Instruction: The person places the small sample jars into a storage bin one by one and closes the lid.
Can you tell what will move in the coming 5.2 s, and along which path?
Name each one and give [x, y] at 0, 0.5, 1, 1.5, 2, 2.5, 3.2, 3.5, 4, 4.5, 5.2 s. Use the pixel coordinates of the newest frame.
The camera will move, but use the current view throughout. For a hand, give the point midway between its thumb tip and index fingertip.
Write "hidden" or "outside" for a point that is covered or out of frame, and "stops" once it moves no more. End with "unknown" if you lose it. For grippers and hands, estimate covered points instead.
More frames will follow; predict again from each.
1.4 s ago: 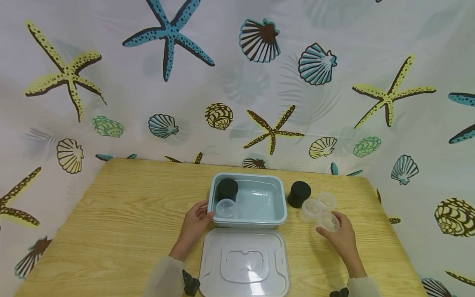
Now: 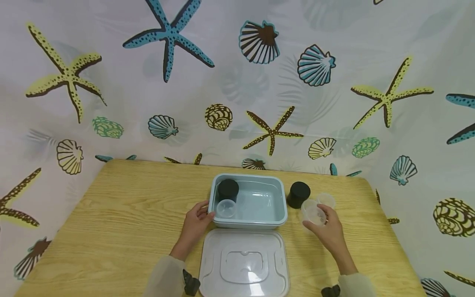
small clear plastic jar: [317, 216] [310, 211] [304, 205] [297, 199] [290, 195] [281, 193] [272, 191] [269, 192] [264, 192] [259, 193] [254, 193]
right hand: [291, 206] [286, 202] [283, 195] [276, 191] [269, 187] [262, 186] [253, 185] [250, 185] [246, 185] [242, 187] [237, 188]

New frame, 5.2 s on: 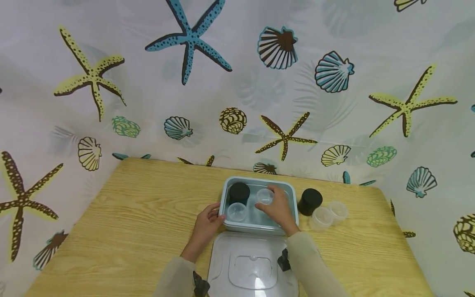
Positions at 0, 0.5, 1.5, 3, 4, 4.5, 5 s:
right hand: [247, 191] [244, 191] [243, 191] [251, 191] [263, 193] [272, 195] [280, 198]

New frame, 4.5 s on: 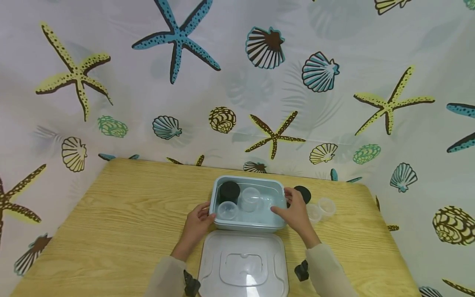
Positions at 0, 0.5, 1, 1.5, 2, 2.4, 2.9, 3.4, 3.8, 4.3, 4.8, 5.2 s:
right hand: [262, 193] [270, 196] [279, 199] [286, 202] [292, 206] stops

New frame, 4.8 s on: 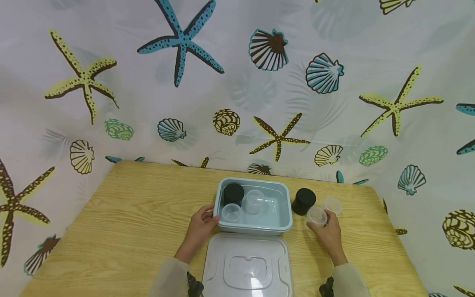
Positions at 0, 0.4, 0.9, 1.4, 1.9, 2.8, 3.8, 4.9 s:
small clear plastic jar: [316, 217] [317, 217] [317, 218] [317, 218] [314, 216] [307, 208] [292, 200] [274, 203]
right hand: [296, 210] [297, 210] [297, 210] [296, 211] [294, 209] [288, 201] [273, 195] [258, 198]

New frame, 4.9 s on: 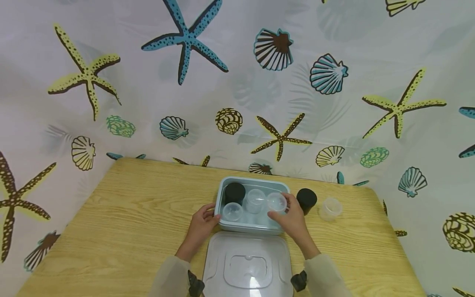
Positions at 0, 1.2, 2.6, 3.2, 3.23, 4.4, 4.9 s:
small clear plastic jar: [276, 203] [266, 206] [255, 208] [254, 210] stops
right hand: [259, 198] [250, 201] [241, 202] [241, 203] [241, 203] [250, 198] [262, 194]

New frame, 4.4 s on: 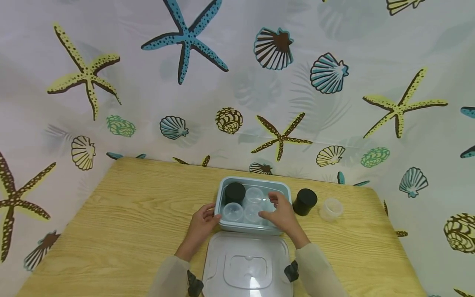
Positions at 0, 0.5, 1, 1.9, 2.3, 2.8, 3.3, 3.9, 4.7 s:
right hand: [250, 198] [262, 194] [271, 193] [285, 195] [289, 194] [291, 192] [290, 190] [288, 191] [286, 192]

